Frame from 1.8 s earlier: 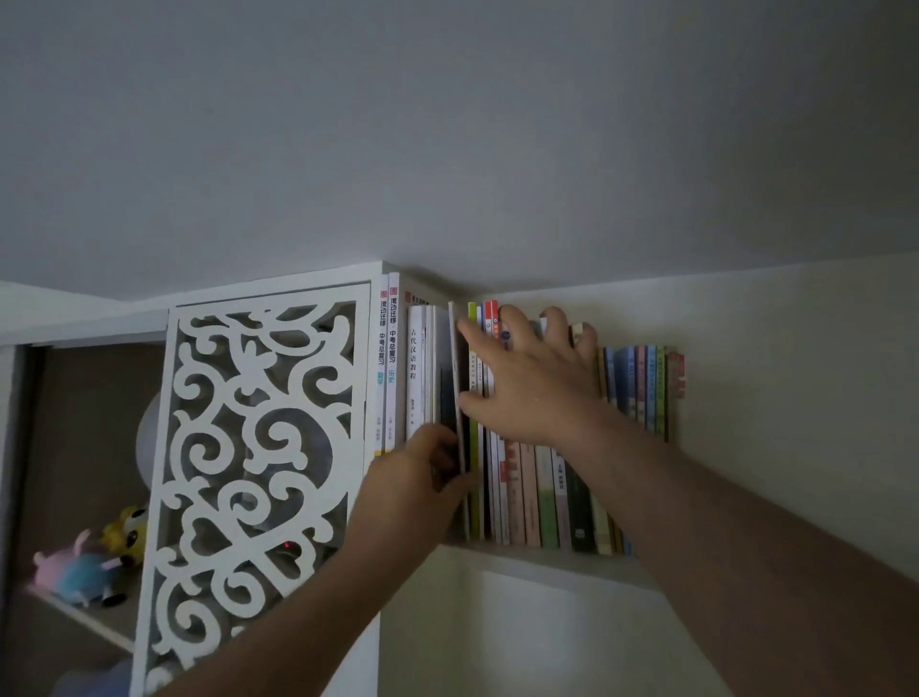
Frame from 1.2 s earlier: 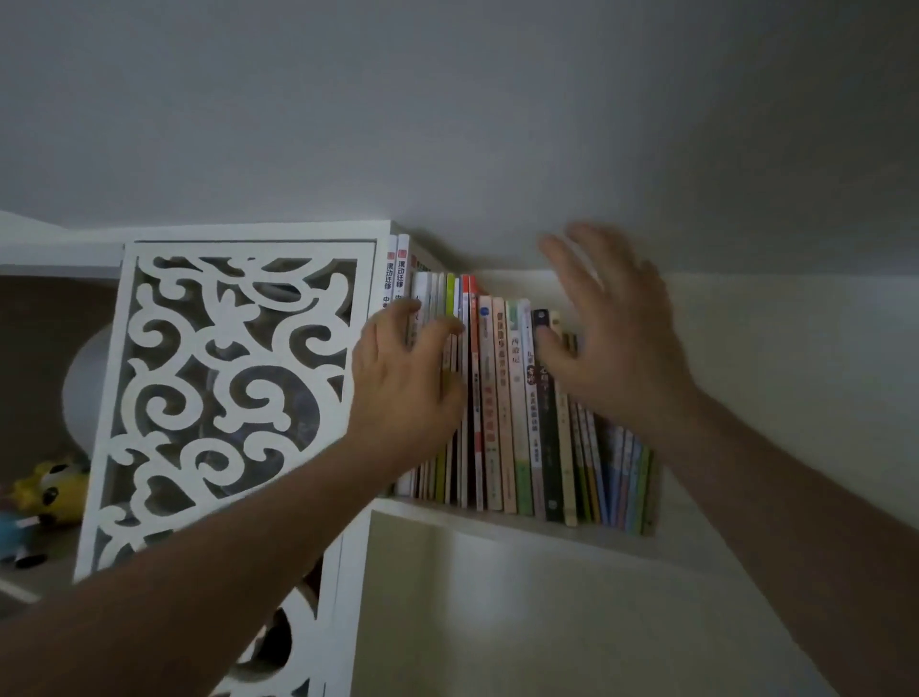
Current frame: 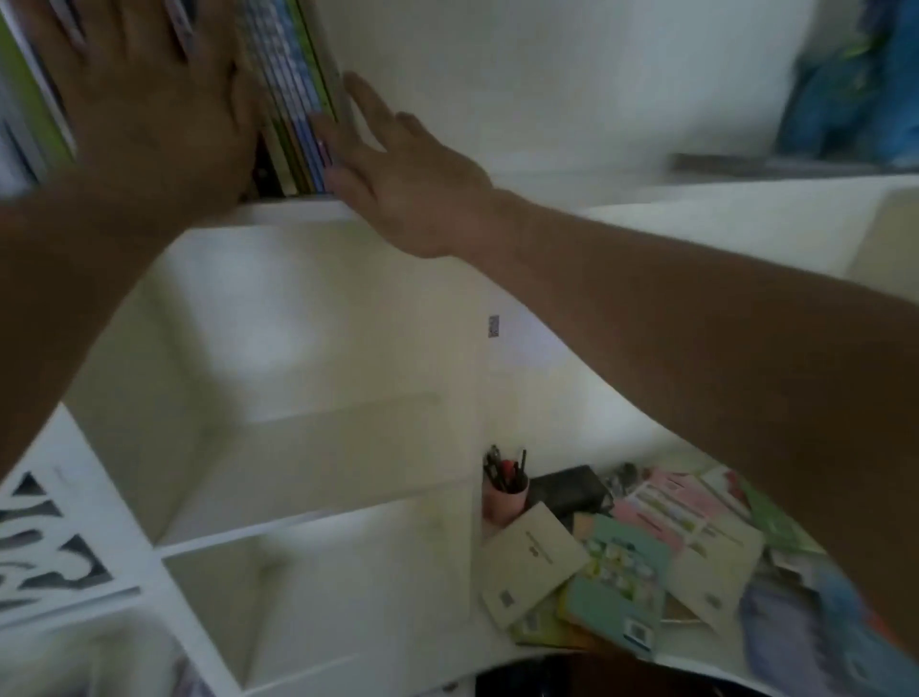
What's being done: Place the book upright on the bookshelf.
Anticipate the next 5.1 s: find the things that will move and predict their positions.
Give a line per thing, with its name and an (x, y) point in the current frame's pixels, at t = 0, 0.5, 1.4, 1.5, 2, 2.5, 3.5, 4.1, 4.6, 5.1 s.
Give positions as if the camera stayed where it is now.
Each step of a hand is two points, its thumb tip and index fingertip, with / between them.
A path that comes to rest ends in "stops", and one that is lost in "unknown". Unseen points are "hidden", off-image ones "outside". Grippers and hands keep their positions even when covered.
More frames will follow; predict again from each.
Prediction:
teal book with clocks on the cover: (620, 582) (620, 582) (621, 511) (614, 524) (659, 543) (669, 584) (654, 538) (622, 521) (615, 490) (603, 413)
cream book with red title: (528, 563) (528, 563) (528, 563) (528, 563) (528, 553) (516, 566) (582, 550) (600, 503) (548, 464) (506, 397)
left hand: (238, 72)/outside (510, 444)/(514, 402) (619, 534)/(616, 529) (598, 524)/(598, 514) (583, 548)/(569, 539) (554, 596)/(534, 543) (569, 520)/(578, 519) (610, 538)/(592, 515) (598, 491)/(588, 485) (602, 435)/(594, 421)
right hand: (329, 167)/(325, 95) (554, 342)/(529, 305) (647, 496)/(638, 502) (639, 502)/(631, 508) (668, 547)/(660, 533) (680, 586)/(672, 573) (667, 538)/(654, 525) (638, 527)/(630, 509) (632, 486)/(627, 485) (626, 414)/(606, 397)

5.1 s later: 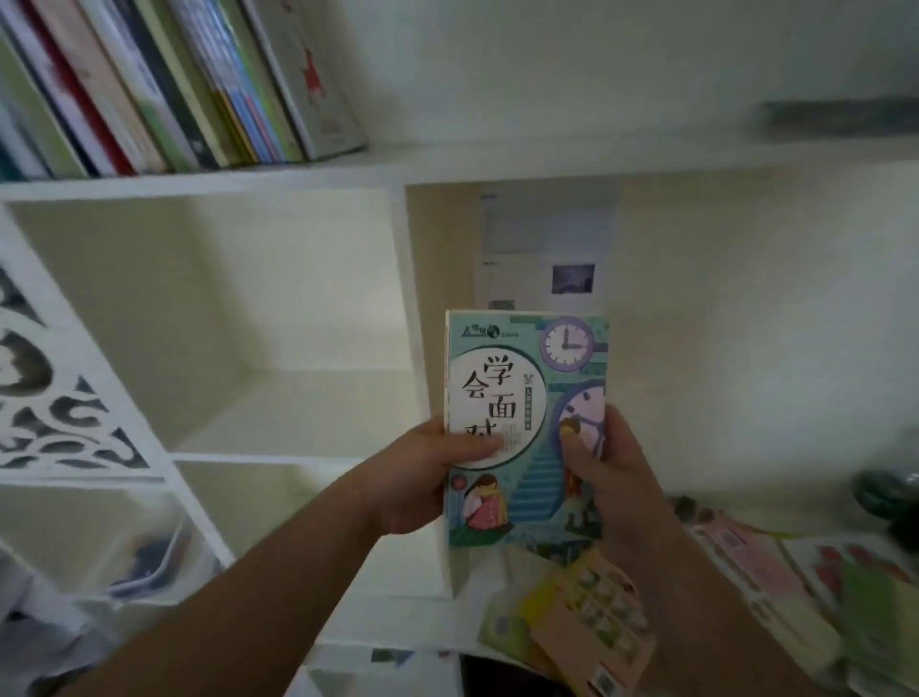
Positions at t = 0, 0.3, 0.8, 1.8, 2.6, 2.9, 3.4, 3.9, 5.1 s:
teal book with clocks on the cover: (526, 428) (329, 349) outside outside outside (218, 3) outside outside (349, 77)
cream book with red title: (448, 388) (315, 282) outside outside (248, 58) outside outside (253, 6) (292, 76)
thin book with brown back cover: (309, 72) (309, 72) (341, 69) (399, 64) (346, 16) (295, 39) (334, 11) outside (376, 77)
bunch of thin colourful books: (237, 79) (237, 79) (237, 79) (237, 79) (237, 79) (237, 79) (222, 8) (411, 14) (323, 81)
left hand: (503, 453)/(523, 435) (285, 389)/(316, 340) outside outside outside outside outside outside (191, 79)/outside
right hand: (562, 436)/(558, 411) (373, 317)/(369, 292) outside (357, 37)/outside (245, 57)/outside (195, 73)/outside (214, 84)/outside (345, 15)/outside (228, 22)/outside

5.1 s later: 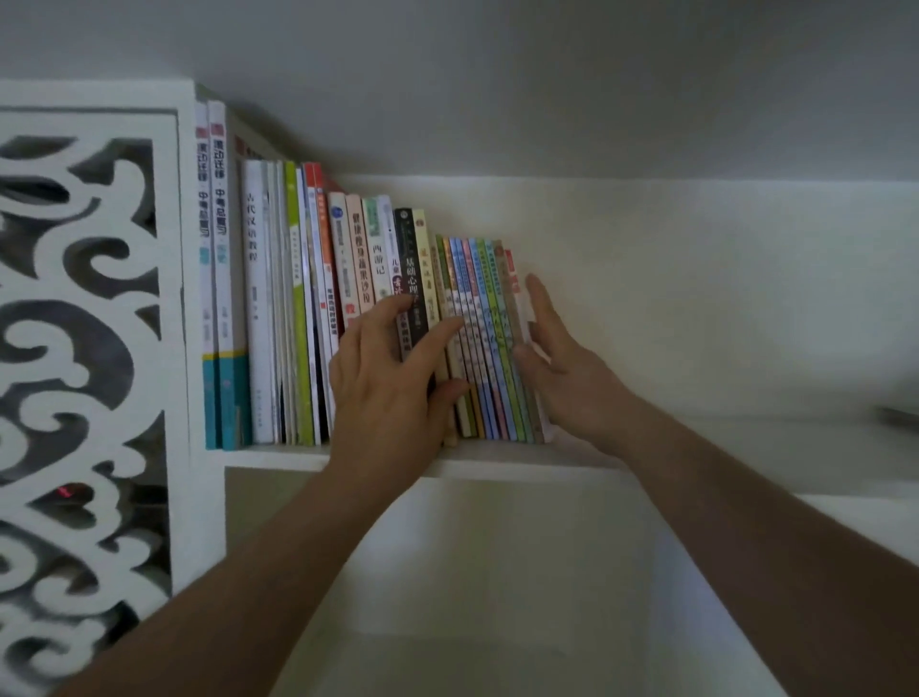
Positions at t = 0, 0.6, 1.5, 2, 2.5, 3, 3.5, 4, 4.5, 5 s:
left hand: (459, 380)/(444, 319) (551, 633)/(537, 564) outside outside outside outside outside outside outside outside
right hand: (503, 343)/(529, 271) (622, 590)/(602, 522) outside outside outside outside outside outside outside outside

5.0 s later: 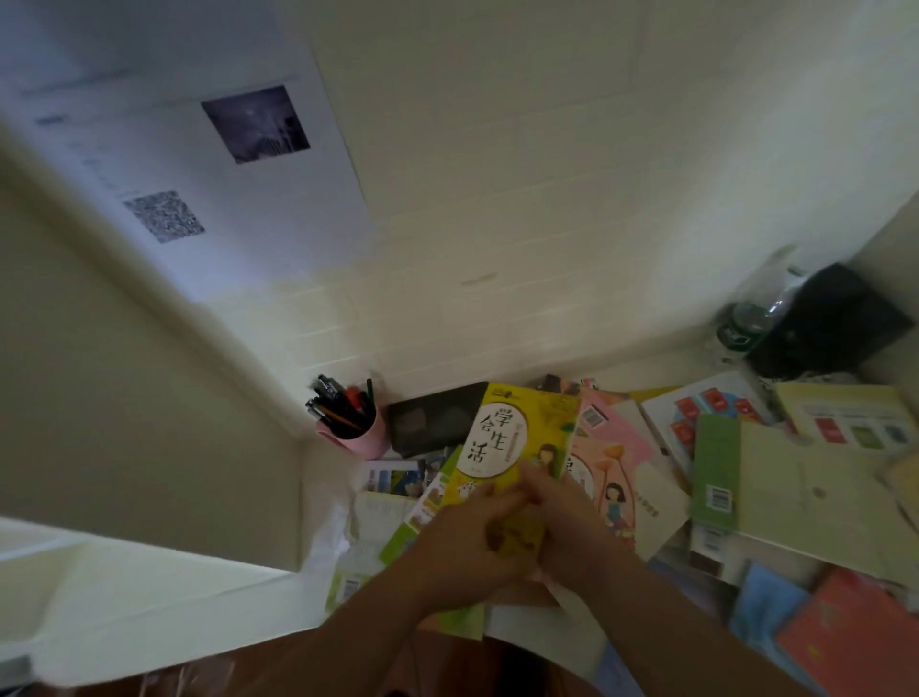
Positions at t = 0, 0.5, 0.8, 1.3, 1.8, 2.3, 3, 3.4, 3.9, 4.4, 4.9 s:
salmon book with flowers on the cover: (603, 489) (563, 488) (544, 488) (530, 504) hidden hidden hidden (566, 581) (547, 451) (361, 480) outside
yellow book with a girl on the cover: (510, 460) (544, 501) (612, 520) (600, 517) (608, 512) (607, 519) (663, 513) (590, 477) (570, 460) (418, 575) hidden
green and white idiom book: (425, 510) (425, 510) (425, 510) (425, 510) (464, 516) (516, 420) (503, 450) (521, 450) (553, 438) (487, 354) hidden
left hand: (537, 551)/(547, 484) (498, 491)/(501, 469) (556, 549)/(553, 520) (550, 531)/(548, 500) (500, 577)/(476, 488) (428, 428)/(467, 423) (489, 502)/(490, 478) (511, 549)/(548, 504) (539, 481)/(542, 461) (491, 440)/(481, 412) outside
right hand: (512, 462)/(503, 459) (541, 504)/(530, 476) (613, 527)/(621, 509) (592, 514)/(618, 512) (612, 514)/(619, 495) (612, 517)/(616, 494) (666, 517)/(659, 492) (584, 471)/(580, 439) (563, 484)/(572, 459) (511, 464)/(524, 429) outside

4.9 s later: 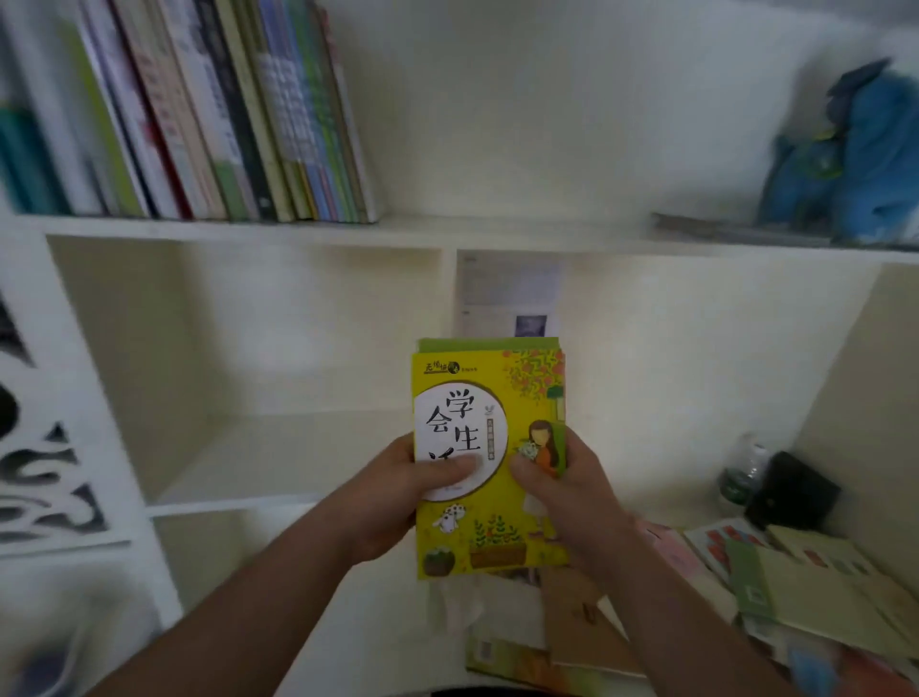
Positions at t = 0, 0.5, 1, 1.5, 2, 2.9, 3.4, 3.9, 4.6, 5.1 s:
teal book with clocks on the cover: (330, 115) (330, 115) (330, 115) (330, 115) (330, 115) (330, 115) (351, 118) (459, 121) (366, 102) (317, 74)
salmon book with flowers on the cover: (478, 379) (212, 145) (231, 165) (246, 183) (358, 71) (351, 89) (357, 117) (466, 118) (374, 98) (322, 72)
yellow book with a girl on the cover: (491, 460) outside outside (289, 41) (382, 92) (365, 105) (366, 118) (475, 118) (385, 102) (333, 76)
green and white idiom book: (488, 345) outside outside outside (336, 70) (330, 64) outside (290, 44) (296, 57) (293, 70)
thin book with brown back cover: (353, 118) (353, 118) (353, 118) (395, 121) (423, 91) (374, 90) (379, 117) (490, 92) (399, 88) (352, 82)
bunch of thin colourful books: (306, 115) (306, 115) (306, 115) (306, 115) (306, 115) (306, 115) (335, 120) (427, 124) (347, 98) (305, 68)
left hand: (477, 472)/(484, 448) outside outside (239, 39)/(248, 11) (382, 93)/(361, 97) (350, 138)/(333, 65) (84, 14)/outside (330, 122)/outside (349, 159)/(304, 59) (349, 192)/(340, 157)
right hand: (511, 464)/(512, 432) outside (328, 128)/(369, 78) (403, 145)/(404, 87) (419, 123)/(425, 97) (349, 110)/(360, 103) (330, 160)/(360, 88) (429, 153)/(469, 113) (345, 143)/(383, 98) (317, 146)/(343, 102)

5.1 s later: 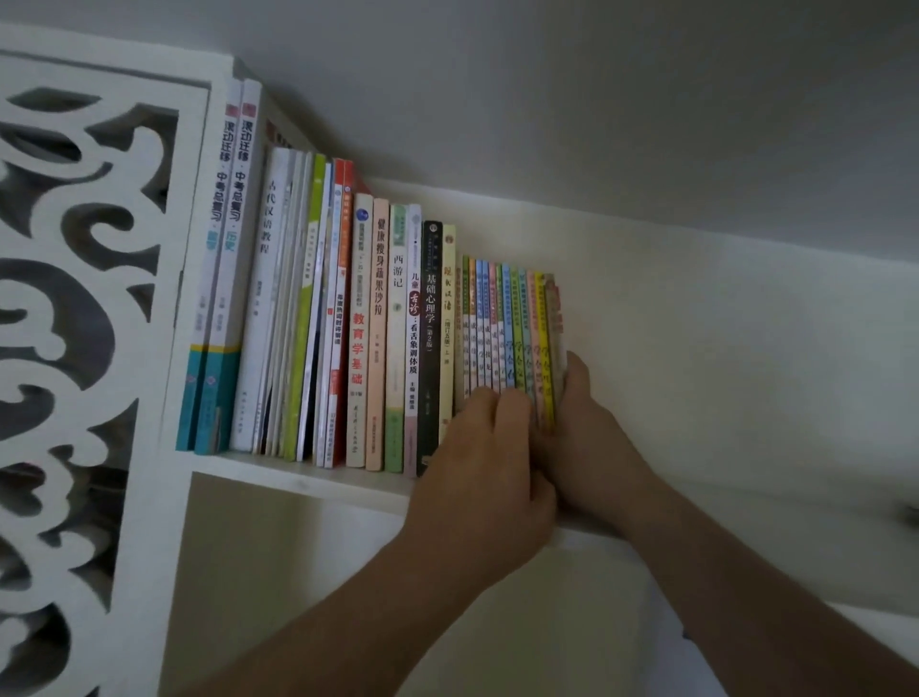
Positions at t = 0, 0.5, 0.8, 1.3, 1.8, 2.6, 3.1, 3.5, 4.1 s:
left hand: (535, 467)/(534, 430) (589, 486)/(560, 385) (595, 510)/(559, 391) (606, 546)/(555, 400) outside outside outside outside outside
right hand: (503, 405)/(540, 362) (539, 397)/(537, 344) (540, 427)/(550, 374) (543, 463)/(553, 417) outside outside outside outside outside

